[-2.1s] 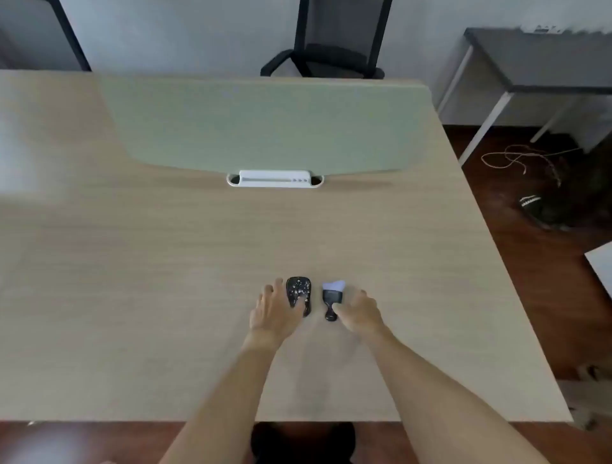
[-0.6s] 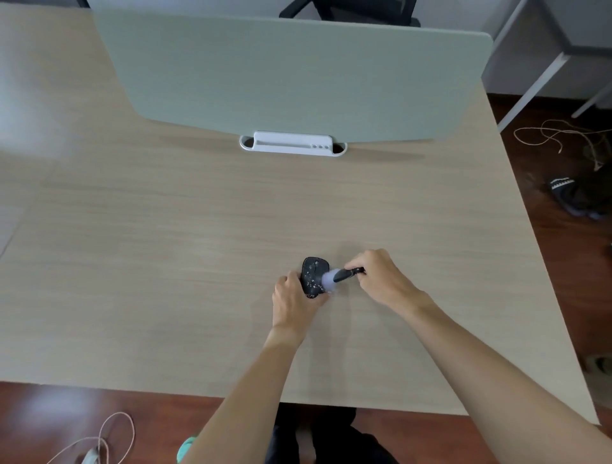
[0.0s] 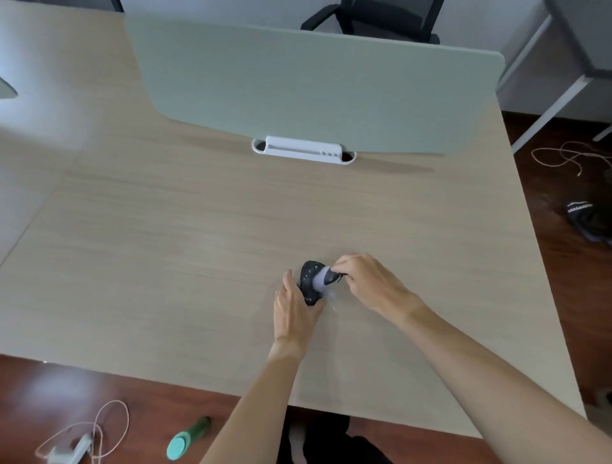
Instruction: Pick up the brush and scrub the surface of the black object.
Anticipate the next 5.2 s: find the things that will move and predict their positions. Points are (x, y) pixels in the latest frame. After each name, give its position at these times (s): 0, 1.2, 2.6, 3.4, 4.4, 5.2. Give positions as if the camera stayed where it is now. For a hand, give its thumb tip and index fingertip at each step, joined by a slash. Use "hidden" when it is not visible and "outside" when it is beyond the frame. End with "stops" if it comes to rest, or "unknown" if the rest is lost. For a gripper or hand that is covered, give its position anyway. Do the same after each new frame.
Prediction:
black computer mouse: (310, 283) (315, 281) (315, 277) (312, 270) (318, 280) (318, 282)
small black brush with pale bristles: (331, 276) (318, 262) (335, 258) (326, 282) (327, 264) (340, 269)
left hand: (324, 297)/(288, 271) (325, 301)/(297, 275) (328, 300)/(303, 287) (330, 295)/(301, 274) (313, 302)/(306, 282) (297, 288)/(312, 278)
right hand: (360, 276)/(335, 281) (341, 266)/(326, 268) (363, 256)/(356, 261) (349, 287)/(351, 294) (343, 268)/(353, 272) (356, 272)/(365, 273)

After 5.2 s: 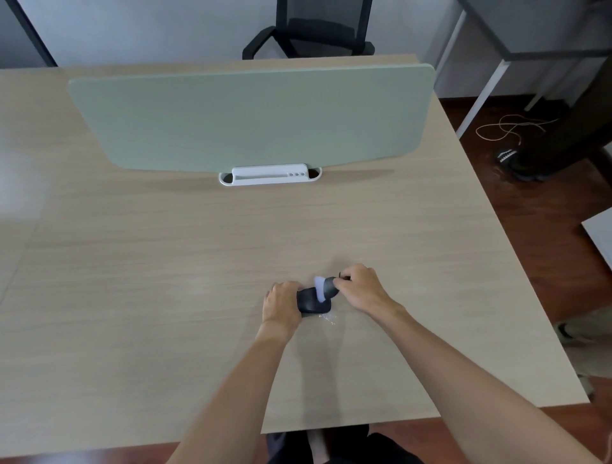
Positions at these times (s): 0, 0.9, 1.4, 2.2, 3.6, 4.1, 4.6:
small black brush with pale bristles: (331, 286) (310, 301) (312, 295) (335, 303) (324, 303) (329, 304) (315, 294)
left hand: (293, 312)/(306, 298) (292, 313)/(297, 307) (297, 315)/(308, 304) (312, 319)/(296, 294) (291, 311)/(295, 288) (304, 318)/(286, 280) (306, 316)/(285, 272)
right hand: (345, 285)/(354, 286) (322, 297)/(332, 306) (326, 292)/(332, 301) (345, 299)/(351, 306) (338, 296)/(340, 306) (338, 301)/(345, 309) (329, 289)/(331, 298)

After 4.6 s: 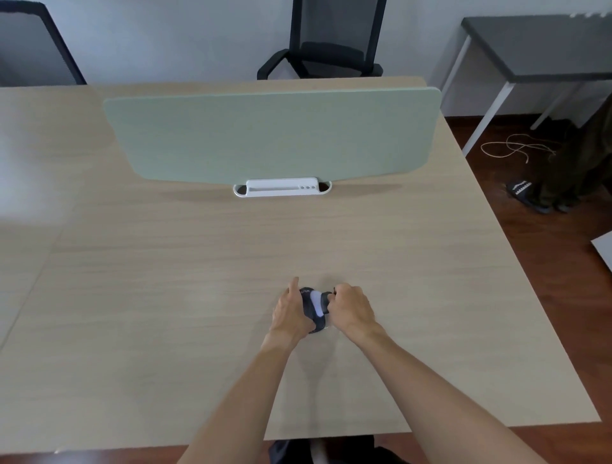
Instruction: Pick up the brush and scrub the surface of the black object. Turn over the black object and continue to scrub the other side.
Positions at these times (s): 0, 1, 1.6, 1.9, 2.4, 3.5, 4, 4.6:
left hand: (315, 323)/(296, 280) (307, 313)/(308, 308) (313, 324)/(302, 302) (312, 322)/(306, 305) (306, 318)/(301, 284) (316, 313)/(306, 298) (307, 322)/(298, 295) (314, 322)/(296, 293)
right hand: (338, 298)/(341, 307) (343, 295)/(348, 303) (336, 298)/(342, 306) (333, 292)/(340, 300) (327, 291)/(336, 298) (349, 296)/(352, 301) (345, 297)/(349, 304) (336, 292)/(340, 299)

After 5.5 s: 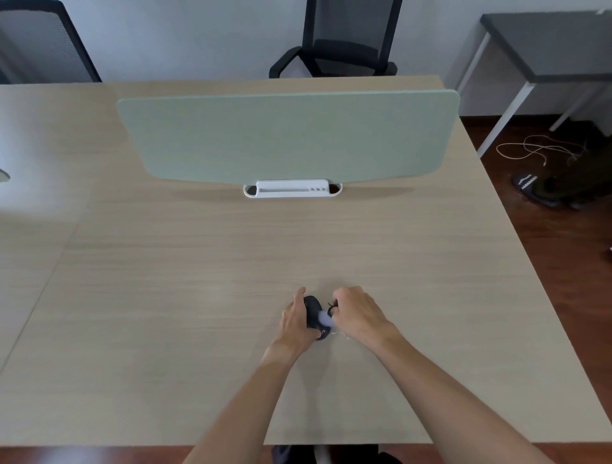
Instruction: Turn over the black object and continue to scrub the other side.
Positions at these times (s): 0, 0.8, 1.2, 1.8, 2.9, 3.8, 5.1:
small black brush with pale bristles: (331, 315) (326, 301) (328, 295) (334, 309) (330, 317) (335, 299) (334, 306)
left hand: (318, 333)/(302, 289) (316, 332)/(309, 289) (322, 329)/(319, 303) (323, 338)/(319, 305) (322, 334)/(313, 309) (329, 333)/(310, 305) (323, 335)/(308, 305)
right hand: (338, 309)/(344, 312) (335, 303)/(340, 309) (339, 299)/(346, 306) (348, 315)/(354, 321) (340, 318)/(353, 320) (347, 307)/(353, 312) (344, 304)/(355, 307)

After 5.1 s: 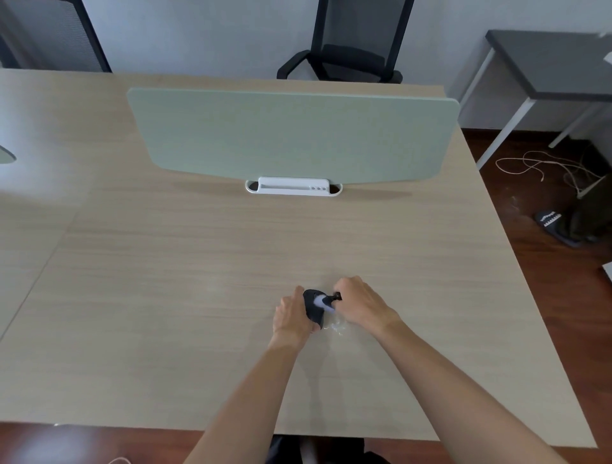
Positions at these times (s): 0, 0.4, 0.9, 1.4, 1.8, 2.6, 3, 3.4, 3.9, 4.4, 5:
small black brush with pale bristles: (328, 300) (326, 309) (322, 331) (329, 292) (315, 293) (327, 284) (327, 301) (330, 325) (330, 331) (335, 304) (316, 294)
left hand: (316, 328)/(303, 299) (302, 316)/(309, 286) (296, 312)/(307, 289) (312, 316)/(305, 313) (323, 322)/(318, 315) (310, 326)/(306, 321) (315, 324)/(308, 308) (303, 319)/(308, 312) (302, 320)/(306, 302) (324, 317)/(314, 297) (305, 322)/(301, 299)
right hand: (338, 299)/(348, 302) (339, 314)/(339, 323) (337, 330)/(343, 339) (338, 293)/(339, 299) (326, 294)/(322, 299) (340, 286)/(339, 293) (338, 305)/(330, 306) (344, 330)/(351, 336) (341, 340)/(342, 345) (343, 310)/(342, 315) (328, 294)/(326, 298)

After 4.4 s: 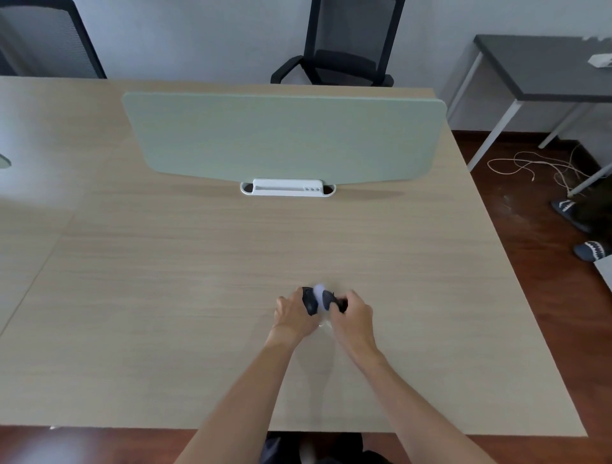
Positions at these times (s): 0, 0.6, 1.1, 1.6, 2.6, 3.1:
small black brush with pale bristles: (329, 300) (310, 291) (310, 290) (322, 300) (319, 317) (353, 315)
left hand: (319, 314)/(309, 295) (300, 319)/(296, 296) (296, 325)/(303, 302) (293, 323)/(295, 307) (309, 318)/(298, 299) (309, 324)/(296, 299)
right hand: (336, 306)/(336, 311) (321, 291)/(320, 295) (326, 296)/(316, 300) (333, 308)/(325, 314) (325, 325)/(330, 338) (353, 331)/(351, 315)

